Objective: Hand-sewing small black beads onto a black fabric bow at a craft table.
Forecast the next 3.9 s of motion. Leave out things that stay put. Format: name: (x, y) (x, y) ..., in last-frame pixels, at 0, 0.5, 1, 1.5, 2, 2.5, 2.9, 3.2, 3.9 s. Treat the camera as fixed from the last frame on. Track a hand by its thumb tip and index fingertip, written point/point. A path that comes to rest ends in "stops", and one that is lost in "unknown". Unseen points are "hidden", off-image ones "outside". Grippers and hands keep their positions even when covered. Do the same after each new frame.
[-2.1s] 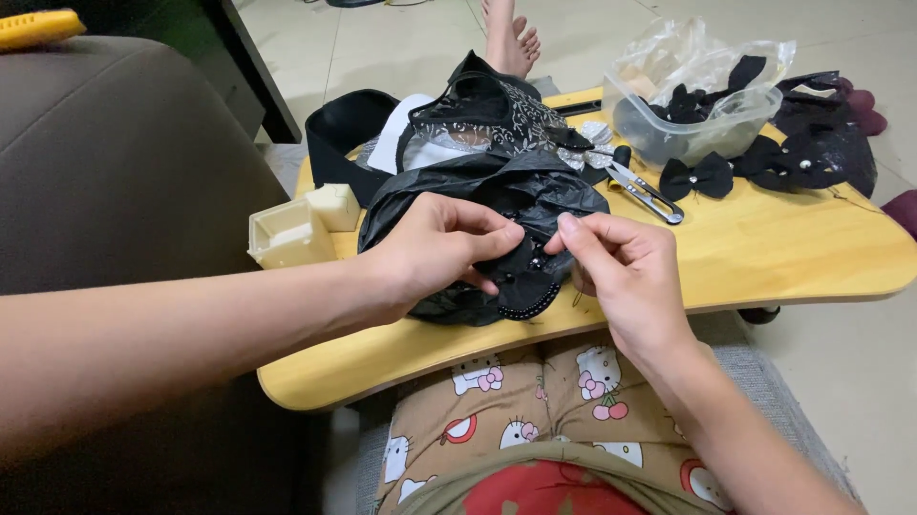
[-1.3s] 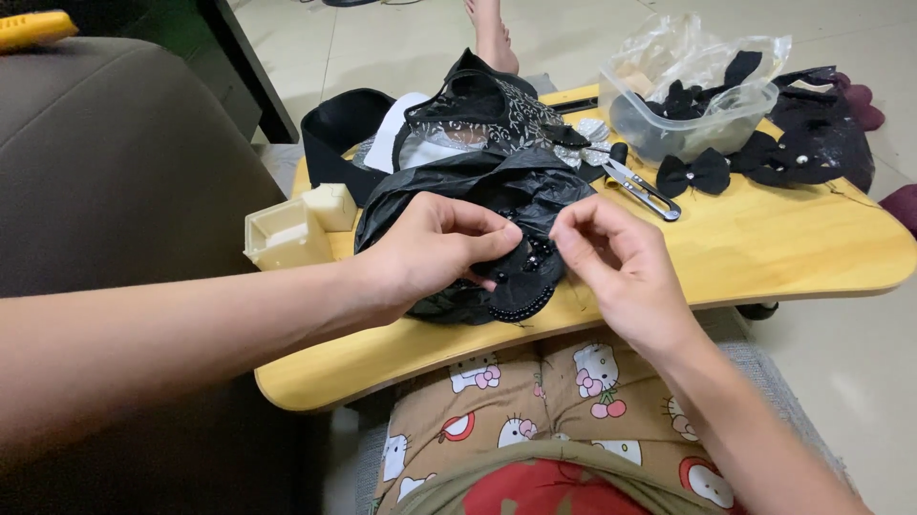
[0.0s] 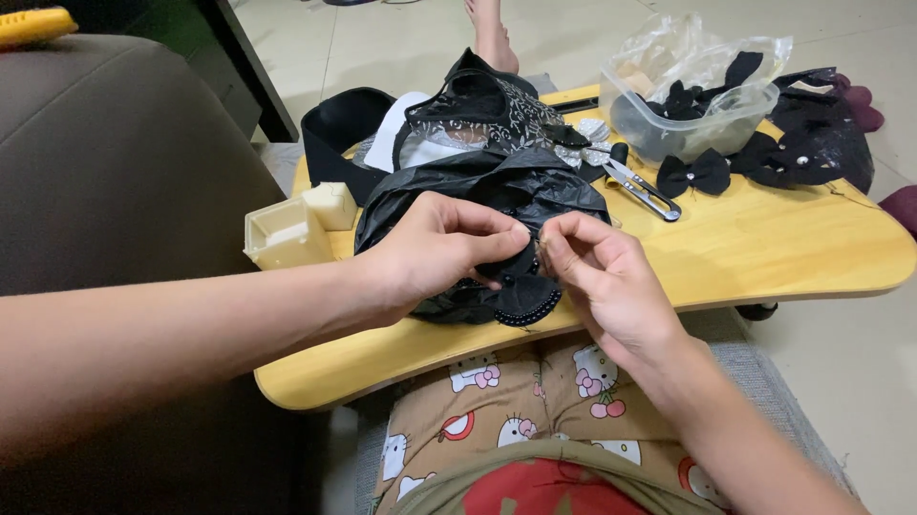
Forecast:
black fabric bow with beaded edge: (517, 283) (524, 285) (520, 285) (514, 286) (517, 293) (473, 273) (488, 284) (501, 285) (522, 260)
sewing needle with black thread: (537, 240) (536, 235) (534, 238) (526, 241) (516, 246) (672, 155) (643, 169) (621, 170) (648, 167)
left hand: (519, 239)/(527, 236) (522, 241)/(530, 239) (518, 243)/(527, 241) (512, 246)/(517, 245) (511, 254)/(513, 257) (449, 249)/(450, 256) (441, 265)/(447, 274) (452, 277)/(456, 275) (492, 254)/(485, 243)
right hand: (543, 232)/(533, 246) (538, 233)/(528, 241) (529, 240)/(525, 240) (532, 239)/(527, 234) (516, 252)/(516, 241) (696, 141)/(677, 157) (654, 154)/(635, 172) (625, 162)/(615, 170) (654, 164)/(644, 164)

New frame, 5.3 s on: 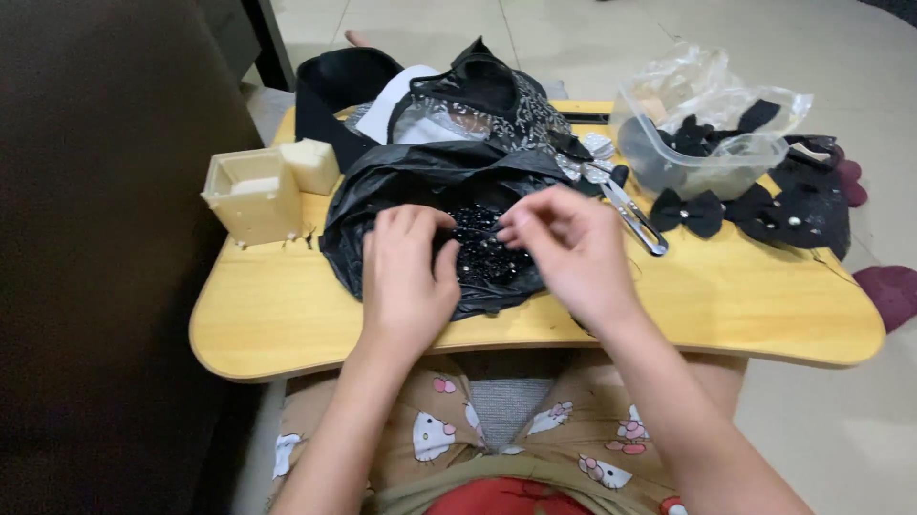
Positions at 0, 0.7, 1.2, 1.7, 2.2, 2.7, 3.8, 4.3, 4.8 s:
sewing needle with black thread: (500, 226) (485, 249) (490, 278) (487, 288) (484, 289) (485, 289) (484, 287) (478, 261) (468, 269)
left hand: (452, 249)/(454, 233) (457, 283)/(441, 265) (474, 312)/(468, 312) (470, 310)/(469, 305) (471, 310)/(470, 305) (471, 308)/(468, 303) (469, 308)/(468, 303) (462, 306)/(460, 308) (457, 302)/(456, 307)
right hand: (521, 215)/(506, 216) (503, 264)/(491, 257) (511, 289)/(502, 285) (509, 298)/(494, 296) (504, 299)/(494, 296) (507, 299)/(495, 294) (502, 298)/(492, 291) (499, 275)/(492, 268) (490, 278)/(481, 272)

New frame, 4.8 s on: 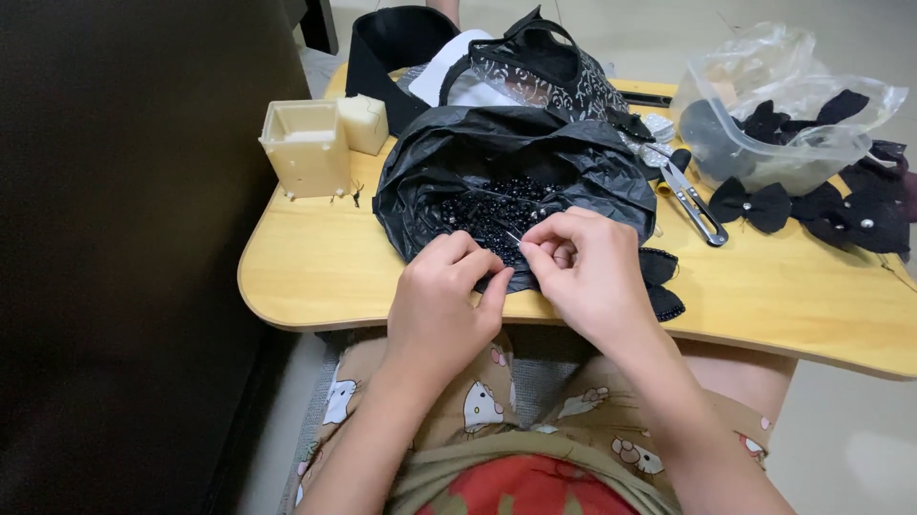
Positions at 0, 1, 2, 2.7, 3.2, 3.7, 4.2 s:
sewing needle with black thread: (513, 239) (512, 252) (512, 225) (551, 204) (544, 224) (530, 243) (521, 241)
left hand: (502, 271)/(500, 275) (503, 271)/(502, 276) (501, 270)/(499, 276) (505, 270)/(501, 275) (514, 237)/(516, 240) (523, 246)/(522, 254) (511, 254)/(517, 253)
right hand: (535, 251)/(526, 244) (529, 257)/(521, 251) (531, 240)/(521, 232) (576, 207)/(563, 197) (548, 230)/(551, 226) (524, 254)/(531, 241) (525, 253)/(522, 247)

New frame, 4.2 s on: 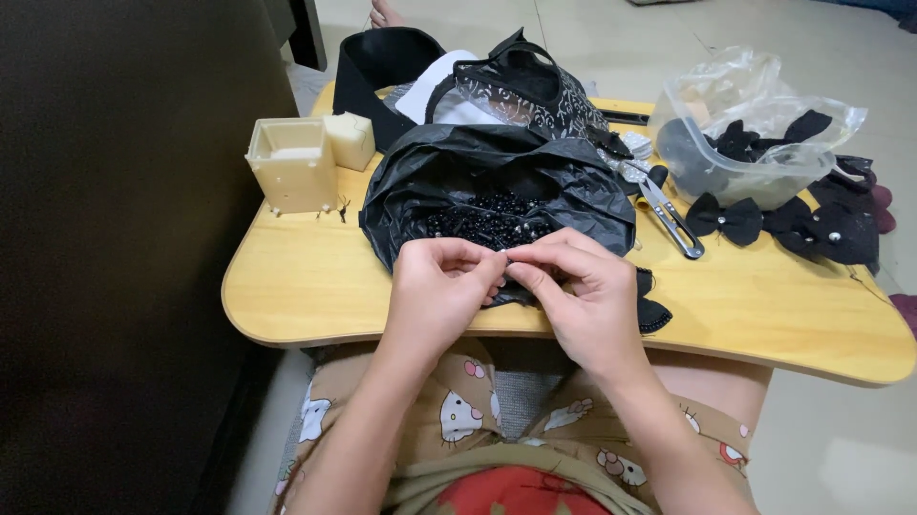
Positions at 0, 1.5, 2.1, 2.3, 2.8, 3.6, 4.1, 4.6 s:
sewing needle with black thread: (504, 253) (501, 253) (491, 263) (488, 263) (485, 260) (479, 248) (492, 247) (493, 259)
left hand: (495, 265)/(502, 264) (468, 271)/(460, 268) (459, 267)/(456, 271) stops
right hand: (509, 264)/(506, 259) (520, 260)/(510, 254) (511, 270)/(501, 268) (510, 269)/(497, 264) (507, 267)/(496, 263) (498, 259)/(482, 242) (514, 259)/(505, 256) (511, 267)/(502, 263)

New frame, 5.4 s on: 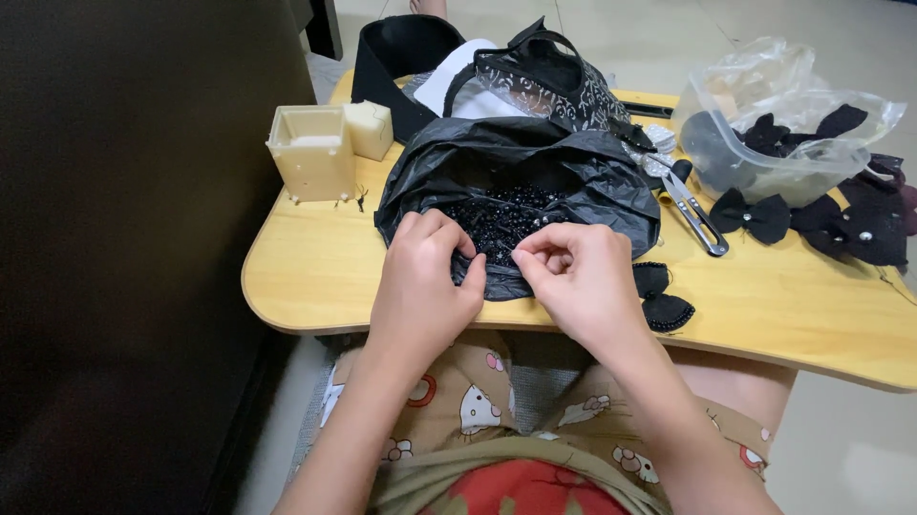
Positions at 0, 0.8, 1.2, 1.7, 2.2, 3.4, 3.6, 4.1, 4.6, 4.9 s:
black fabric bow with beaded edge: (655, 296) (655, 296) (655, 296) (655, 296) (655, 296) (600, 331) (604, 316) (571, 272) (553, 262) (608, 254)
sewing needle with black thread: (509, 253) (506, 242) (509, 232) (508, 246) (505, 246) (614, 182) (612, 183) (758, 176) (652, 180) (604, 196)
left hand: (475, 257)/(471, 261) (475, 255)/(472, 258) (476, 257)/(472, 257) (475, 255)/(471, 257) (476, 255)/(472, 257) (606, 193)/(616, 187) (615, 196)/(614, 198) (604, 227)/(606, 238) (582, 188)/(586, 208) (591, 229)/(594, 252)
right hand: (529, 263)/(521, 258) (526, 253)/(517, 238) (527, 245)/(513, 238) (525, 258)/(517, 256) (522, 255)/(513, 250) (617, 191)/(604, 199) (633, 183)/(610, 180) (770, 171)/(751, 181) (652, 192)/(645, 175) (634, 181)/(595, 186)

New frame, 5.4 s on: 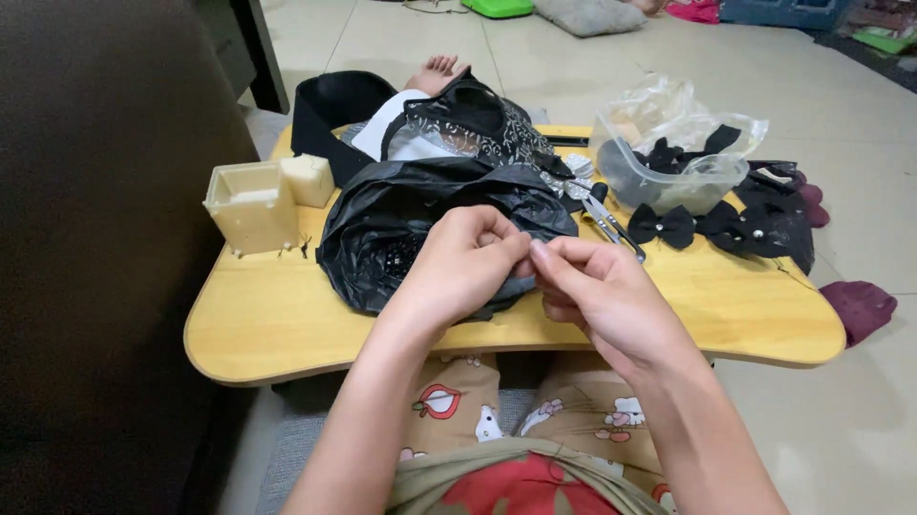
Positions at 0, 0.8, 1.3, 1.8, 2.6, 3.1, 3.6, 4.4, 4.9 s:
black fabric bow with beaded edge: (516, 279) (523, 268) (508, 245) (511, 243) (531, 229) (535, 227) (526, 228) (424, 224) (426, 221)
sewing needle with black thread: (532, 243) (551, 223) (493, 278) hidden hidden hidden (558, 218) (594, 241) (578, 223)
left hand: (514, 246)/(524, 263) (520, 221)/(528, 211) (486, 243)/(506, 261) (498, 261)/(513, 273) (507, 254)/(526, 274) (531, 258)/(536, 283) (521, 266)/(522, 279) (416, 259)/(421, 268) (426, 254)/(429, 255)
right hand: (533, 246)/(522, 273) (559, 225)/(542, 235) (510, 288)/(500, 295) (540, 267)/(537, 242) (554, 249)/(552, 240) (547, 249)/(551, 243) (568, 222)/(557, 240) (605, 242)/(603, 249) (613, 225)/(605, 220)

